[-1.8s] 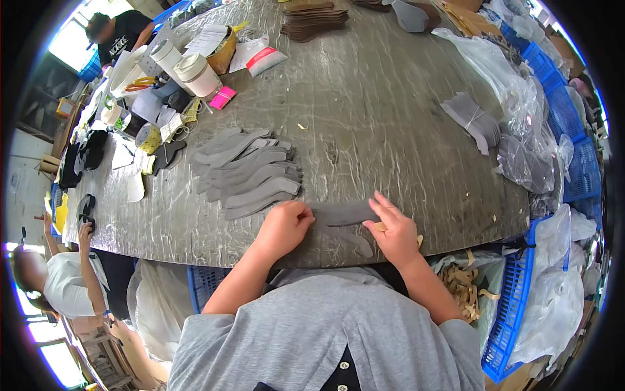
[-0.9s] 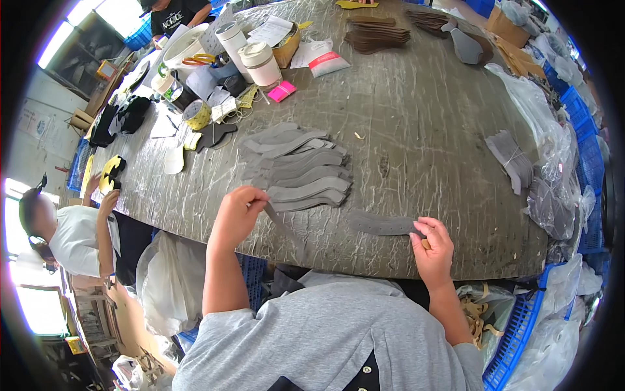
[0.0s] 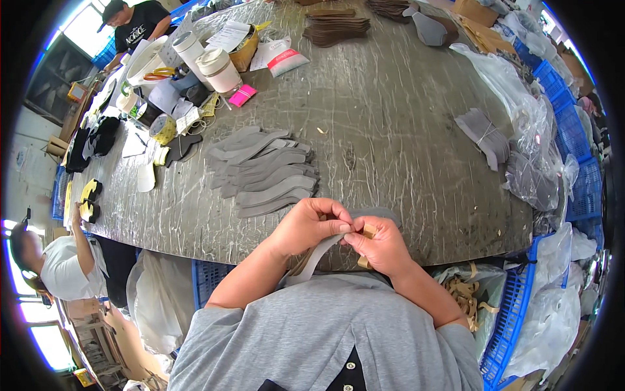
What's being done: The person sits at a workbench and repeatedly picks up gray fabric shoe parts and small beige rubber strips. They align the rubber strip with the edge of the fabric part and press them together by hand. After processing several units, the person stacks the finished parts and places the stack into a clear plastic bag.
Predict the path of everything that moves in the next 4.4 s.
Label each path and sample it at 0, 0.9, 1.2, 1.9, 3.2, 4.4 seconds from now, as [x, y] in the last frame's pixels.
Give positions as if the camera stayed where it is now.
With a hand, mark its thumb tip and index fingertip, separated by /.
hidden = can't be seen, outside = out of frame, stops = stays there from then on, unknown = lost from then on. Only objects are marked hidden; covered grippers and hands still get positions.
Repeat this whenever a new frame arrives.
gray fabric shoe part: [369, 213] [369, 213] [369, 213] [364, 218] [281, 195] [281, 195]
narrow gray curved strip: [316, 255] [359, 218] [365, 219] [362, 216] [284, 188] [284, 188]
bunch of narrow gray strips: hidden [272, 266] hidden hidden [238, 265] hidden
bunch of beige backing strips: [368, 235] [443, 229] [414, 231] [405, 221] [410, 237] [383, 221]
left hand: [347, 228]/[348, 224] [312, 218]/[308, 218] [326, 219]/[321, 220] [326, 216]/[320, 217] [253, 202]/[240, 186] [357, 229]/[369, 222]
right hand: [344, 237]/[342, 236] [448, 200]/[451, 199] [398, 224]/[403, 219] [391, 220]/[399, 216] [397, 229]/[396, 222] [372, 221]/[366, 221]

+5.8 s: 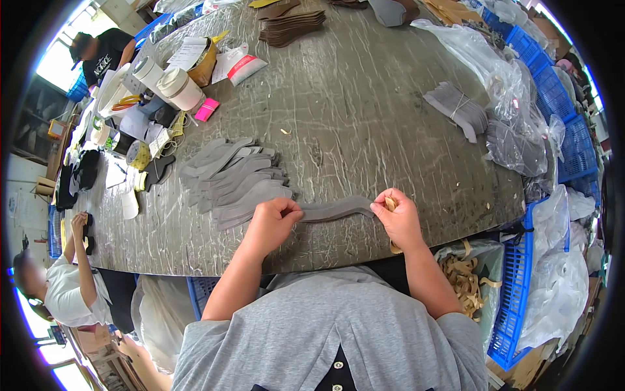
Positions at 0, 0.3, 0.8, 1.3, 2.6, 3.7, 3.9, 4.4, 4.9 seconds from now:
gray fabric shoe part: [337, 210] [335, 210] [329, 211] [333, 209] [254, 199] stops
narrow gray curved strip: [337, 207] [336, 207] [329, 209] [334, 207] [255, 193] stops
bunch of beige backing strips: [391, 206] [385, 205] [357, 223] [369, 224] [346, 227] [400, 214] [392, 211] [383, 201] [351, 217]
left hand: [298, 214]/[296, 212] [301, 214]/[297, 211] [302, 214]/[298, 211] [300, 213]/[297, 212] [332, 243]/[335, 189] [289, 214]/[286, 215] [296, 212]/[292, 214] [300, 209]/[294, 209] [301, 209]/[295, 207]
right hand: [371, 206]/[377, 204] [371, 208]/[376, 203] [359, 218]/[347, 205] [372, 222]/[361, 206] [320, 231]/[321, 232] [381, 208]/[387, 194] [369, 206]/[376, 197] [368, 203]/[374, 196] [356, 213]/[342, 203]

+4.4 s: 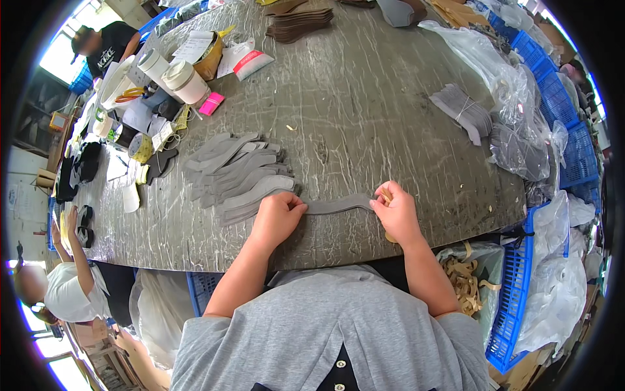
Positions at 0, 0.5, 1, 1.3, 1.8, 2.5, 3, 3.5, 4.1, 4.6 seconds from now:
gray fabric shoe part: [338, 205] [330, 206] [335, 205] [257, 190] stops
narrow gray curved strip: [339, 203] [331, 205] [336, 202] [258, 183] stops
narrow gray curved strip: hidden hidden hidden hidden hidden [319, 242] [362, 228] [346, 219] [342, 202] [341, 202]
bunch of narrow gray strips: hidden hidden hidden [230, 258] hidden hidden hidden [272, 273] [278, 263] [279, 262]
bunch of beige backing strips: [387, 200] [355, 216] [374, 213] [380, 211] [345, 229] [357, 229] [421, 213] [457, 278] hidden hidden
left hand: [304, 206]/[298, 206] [305, 206]/[299, 204] [294, 208]/[290, 207] [232, 201]/[217, 194] [355, 263]/[341, 191] [320, 215]/[336, 196] [331, 242]/[326, 238] [300, 218]/[296, 221] [304, 205]/[299, 207] [305, 204]/[300, 206]
right hand: [373, 202]/[378, 195] [360, 211]/[346, 201] [370, 211]/[365, 191] [368, 207]/[369, 190] [320, 246]/[320, 232] [339, 228]/[337, 224] [436, 193]/[436, 189] [486, 246]/[490, 246] [375, 198]/[382, 194] [374, 200]/[380, 195]

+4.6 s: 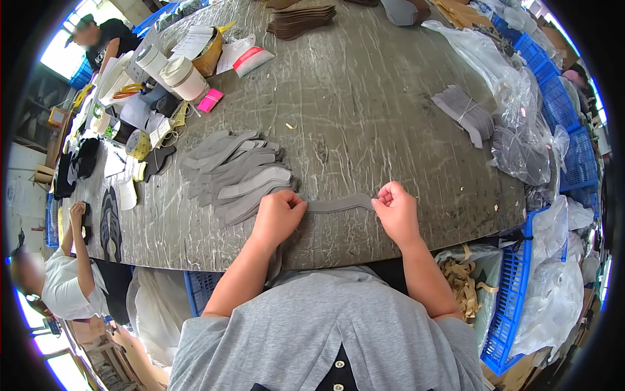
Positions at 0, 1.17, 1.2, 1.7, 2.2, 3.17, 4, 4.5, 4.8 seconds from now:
gray fabric shoe part: [254, 189] [254, 189] [254, 189] [254, 189] [254, 189] [242, 218] [247, 265] [350, 220] [353, 217]
gray fabric shoe part: [339, 204] [273, 224] [267, 224] [256, 210] [258, 212] hidden hidden hidden hidden
narrow gray curved strip: [255, 182] [255, 182] [255, 182] [255, 182] [255, 182] [257, 210] [282, 261] [257, 254] [303, 234]
narrow gray curved strip: [340, 202] [272, 222] [267, 222] [253, 205] [256, 207] hidden hidden hidden hidden
bunch of narrow gray strips: [276, 262] [214, 266] [205, 260] [168, 223] stops
left hand: [304, 204]/[298, 206] [185, 203]/[185, 207] [172, 202]/[173, 206] [194, 191]/[189, 187] [234, 202]/[228, 199] [231, 233]/[224, 217] [289, 235]/[278, 232] [254, 195]/[248, 191] [346, 238]/[359, 215]
right hand: [373, 201]/[379, 196] [306, 217]/[307, 211] [301, 216]/[302, 210] [280, 203]/[269, 178] [280, 207]/[268, 183] [269, 201]/[286, 207] [315, 216]/[315, 225] [396, 210]/[394, 216] [375, 230]/[377, 225]

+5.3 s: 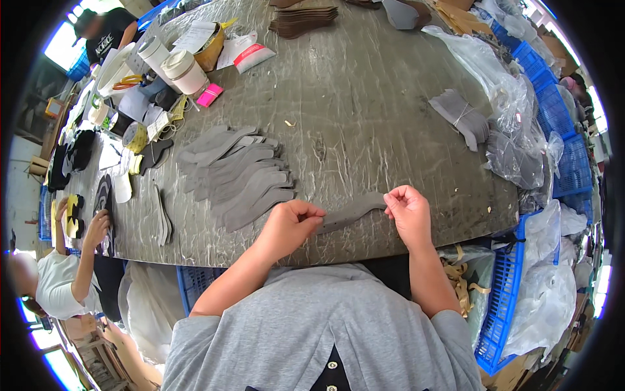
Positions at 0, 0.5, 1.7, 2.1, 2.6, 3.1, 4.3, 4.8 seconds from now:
gray fabric shoe part: [352, 215] [356, 211] [357, 211] [357, 212] [346, 218] [332, 222] hidden hidden
narrow gray curved strip: [353, 208] [354, 211] [354, 212] [353, 212] [344, 218] [341, 217] hidden hidden
stack of gray fabric shoe parts: [252, 197] [252, 197] [252, 197] [252, 197] [252, 197] [252, 197] [261, 204] [276, 208]
left hand: [320, 223]/[320, 219] [324, 225]/[323, 221] [319, 227]/[322, 222] [320, 228]/[323, 222] [319, 227]/[320, 223] [318, 231]/[313, 223] [252, 228]/[241, 206] [267, 231]/[257, 204]
right hand: [385, 196]/[389, 198] [384, 200]/[391, 193] [383, 201]/[389, 197] [383, 203]/[389, 199] [359, 229]/[358, 203] [352, 241]/[350, 208] [278, 214]/[263, 173] [292, 219]/[285, 177]

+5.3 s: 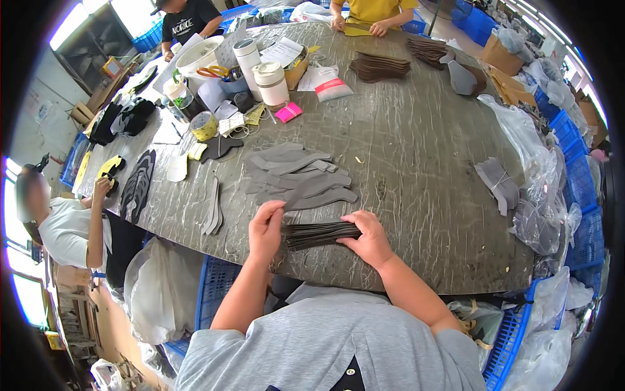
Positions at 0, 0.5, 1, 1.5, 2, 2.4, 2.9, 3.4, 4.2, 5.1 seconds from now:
stack of gray fabric shoe parts: [320, 235] [325, 224] [332, 229] [318, 240] [313, 255] [316, 256] [323, 242] [318, 246] [318, 254] [319, 255]
small bunch of gray shoe parts: [317, 196] [317, 196] [317, 196] [320, 194] [321, 221] [326, 217] [328, 225] [323, 229] hidden hidden
small bunch of gray shoe parts: hidden hidden hidden hidden [297, 191] [297, 191] [297, 191] [297, 191] [313, 197] [315, 242]
left hand: [286, 217]/[289, 210] [311, 232]/[310, 216] [322, 245]/[320, 217] [302, 207]/[298, 193] [296, 239]/[299, 224] [302, 238]/[299, 226] [304, 241]/[301, 234] [299, 238]/[304, 230] [300, 213]/[294, 189] [305, 249]/[309, 235]
right hand: [339, 241]/[343, 209] [335, 242]/[338, 205] [336, 245]/[336, 213] [339, 249]/[335, 231] [335, 262]/[329, 243] [335, 264]/[334, 244] [335, 259]/[335, 235] [333, 260]/[337, 224] [330, 264]/[336, 229] [329, 273]/[328, 225]

